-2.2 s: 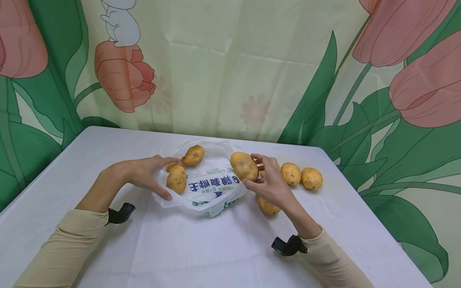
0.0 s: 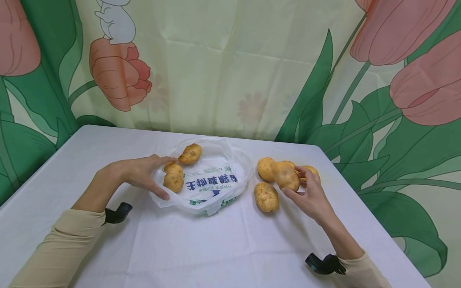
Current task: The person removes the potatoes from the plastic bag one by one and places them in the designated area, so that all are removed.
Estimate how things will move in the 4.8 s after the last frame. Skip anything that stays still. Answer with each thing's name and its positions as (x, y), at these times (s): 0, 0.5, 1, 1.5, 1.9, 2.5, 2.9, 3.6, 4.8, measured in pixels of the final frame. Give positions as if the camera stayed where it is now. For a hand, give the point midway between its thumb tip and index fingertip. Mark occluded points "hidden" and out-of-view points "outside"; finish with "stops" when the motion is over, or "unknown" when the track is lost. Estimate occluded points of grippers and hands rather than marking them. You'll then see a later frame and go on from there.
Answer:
yellow potato: (286, 178) (293, 186) (293, 192) (292, 196) (291, 199) stops
right hand: (292, 178) (299, 188) (299, 194) (298, 198) (297, 200) (295, 198) (292, 189) (275, 175) (240, 164)

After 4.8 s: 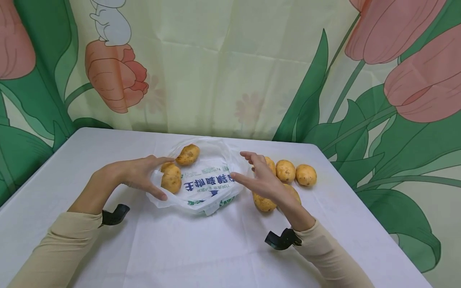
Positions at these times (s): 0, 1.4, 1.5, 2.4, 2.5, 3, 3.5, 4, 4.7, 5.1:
right hand: (238, 164) (207, 168) (205, 168) (190, 171) (188, 171) (180, 173) (175, 173) stops

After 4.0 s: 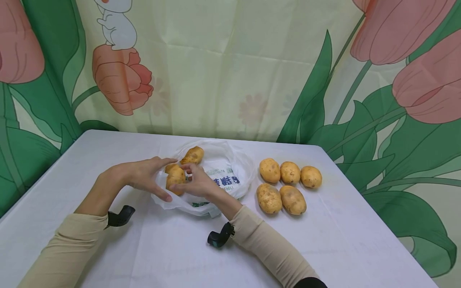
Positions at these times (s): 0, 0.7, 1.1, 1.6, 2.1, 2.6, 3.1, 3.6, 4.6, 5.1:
yellow potato: (176, 180) (176, 180) (176, 179) (179, 177) (185, 179) (196, 179) (208, 178) (219, 177) (241, 175) (250, 177)
right hand: (177, 177) (177, 179) (178, 177) (183, 177) (190, 179) (201, 179) (214, 178) (224, 177) (248, 176) (257, 178)

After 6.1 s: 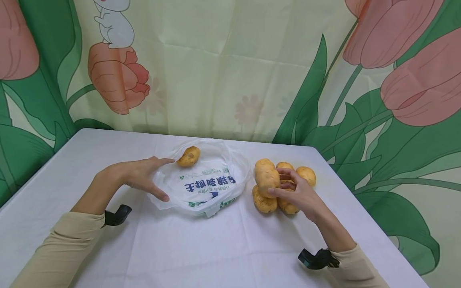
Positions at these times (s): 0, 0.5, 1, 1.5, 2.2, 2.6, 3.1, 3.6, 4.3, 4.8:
yellow potato: (267, 179) (280, 176) (289, 175) (301, 179) (307, 183) (308, 190) (309, 194) (308, 199) stops
right hand: (275, 180) (288, 177) (299, 176) (308, 179) (315, 186) (315, 190) (315, 195) (315, 199) (316, 194) (307, 185)

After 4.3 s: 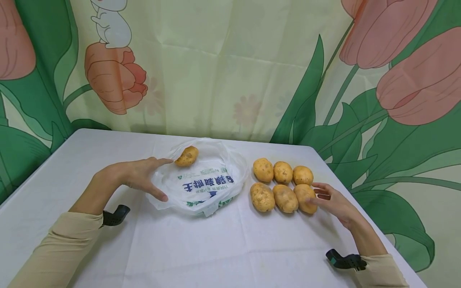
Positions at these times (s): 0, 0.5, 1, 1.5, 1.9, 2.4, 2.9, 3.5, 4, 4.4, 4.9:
right hand: (313, 193) (305, 185) (295, 177) (282, 171) (273, 166) (261, 161) (250, 158) (234, 156) (222, 152) (212, 154) (202, 156)

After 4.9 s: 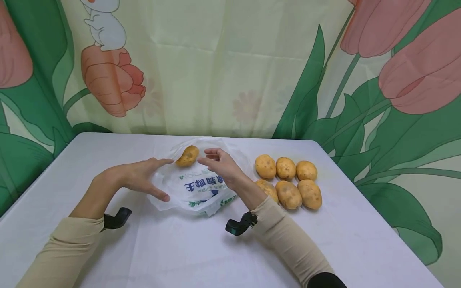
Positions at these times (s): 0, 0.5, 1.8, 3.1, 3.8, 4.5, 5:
yellow potato: (188, 156) (188, 156) (187, 157) (190, 154) (196, 155) (200, 163) (209, 167)
right hand: (203, 156) (197, 153) (188, 151) (187, 154) (196, 153) (200, 165) (210, 172)

